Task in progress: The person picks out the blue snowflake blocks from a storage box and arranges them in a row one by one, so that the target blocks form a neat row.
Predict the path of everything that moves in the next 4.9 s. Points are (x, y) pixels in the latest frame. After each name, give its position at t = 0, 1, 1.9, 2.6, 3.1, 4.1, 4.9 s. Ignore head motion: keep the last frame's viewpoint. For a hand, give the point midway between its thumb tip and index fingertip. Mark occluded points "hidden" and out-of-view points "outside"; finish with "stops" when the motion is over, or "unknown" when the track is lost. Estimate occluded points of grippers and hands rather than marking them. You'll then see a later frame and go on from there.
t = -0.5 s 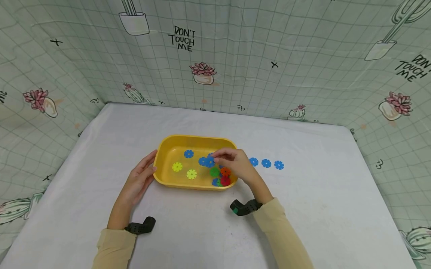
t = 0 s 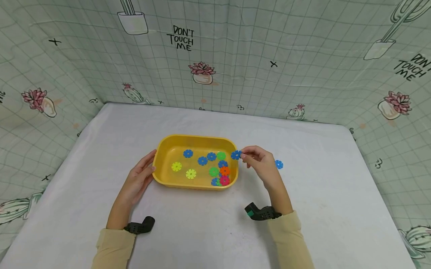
blue snowflake block: (236, 155) (290, 159) (292, 165) stops
right hand: (242, 153) (293, 158) (297, 165) (296, 168) (295, 168) (291, 165) (237, 167)

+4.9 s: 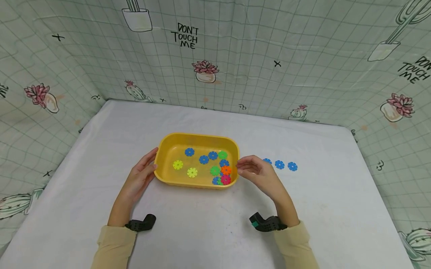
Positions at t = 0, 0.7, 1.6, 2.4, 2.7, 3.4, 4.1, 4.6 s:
blue snowflake block: (216, 181) (216, 181) (214, 181) (212, 180) (210, 180) (205, 173) (217, 157) (252, 151)
right hand: (239, 166) (217, 172) (216, 180) (214, 179) (211, 178) (208, 170) (223, 157) (259, 152)

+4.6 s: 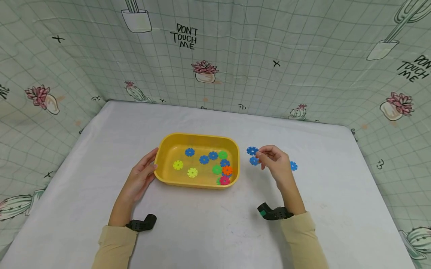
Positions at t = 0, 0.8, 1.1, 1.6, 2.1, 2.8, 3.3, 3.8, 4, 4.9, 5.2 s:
blue snowflake block: (252, 151) (300, 160) (304, 164) (305, 167) stops
right hand: (258, 152) (303, 162) (307, 165) (309, 168) (309, 168) (311, 168) (297, 158) (251, 156) (237, 158) (196, 149) (192, 153)

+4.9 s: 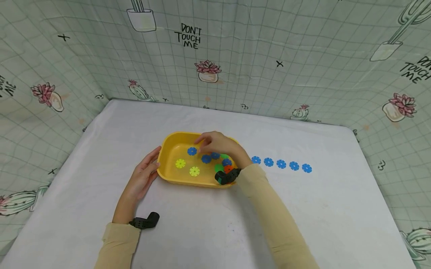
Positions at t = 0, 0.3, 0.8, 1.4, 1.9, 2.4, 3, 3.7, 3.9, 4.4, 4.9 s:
blue snowflake block: (192, 151) (192, 151) (192, 151) (194, 155) (194, 155) (196, 153) (215, 147) (250, 163) (256, 169) stops
right hand: (199, 148) (194, 152) (193, 153) (195, 156) (196, 156) (201, 153) (220, 149) (255, 167) (260, 172) (262, 175) (261, 176)

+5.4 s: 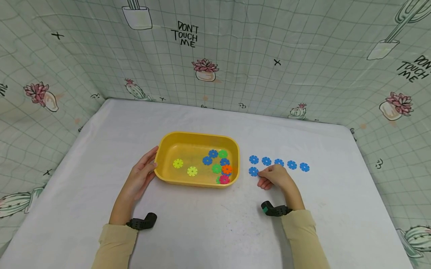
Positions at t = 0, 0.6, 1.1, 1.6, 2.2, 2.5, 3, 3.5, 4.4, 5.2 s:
blue snowflake block: (207, 161) (207, 161) (207, 161) (207, 161) (207, 161) (207, 160) (207, 160) (204, 161) (199, 163) (198, 155)
right hand: (258, 176) (259, 173) (252, 160) (227, 158) (208, 161) (207, 160) (208, 159) (205, 161) (201, 162) (204, 156)

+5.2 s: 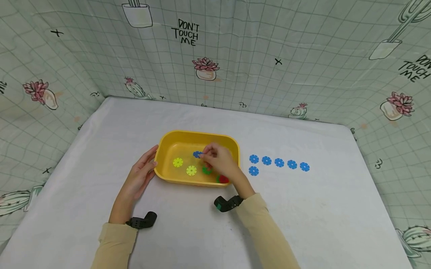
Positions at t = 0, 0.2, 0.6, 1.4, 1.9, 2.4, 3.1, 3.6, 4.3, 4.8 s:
blue snowflake block: (198, 155) (203, 155) (218, 156) (251, 163) (265, 167) (268, 172) stops
right hand: (204, 155) (209, 155) (225, 158) (257, 164) (269, 168) (273, 172) stops

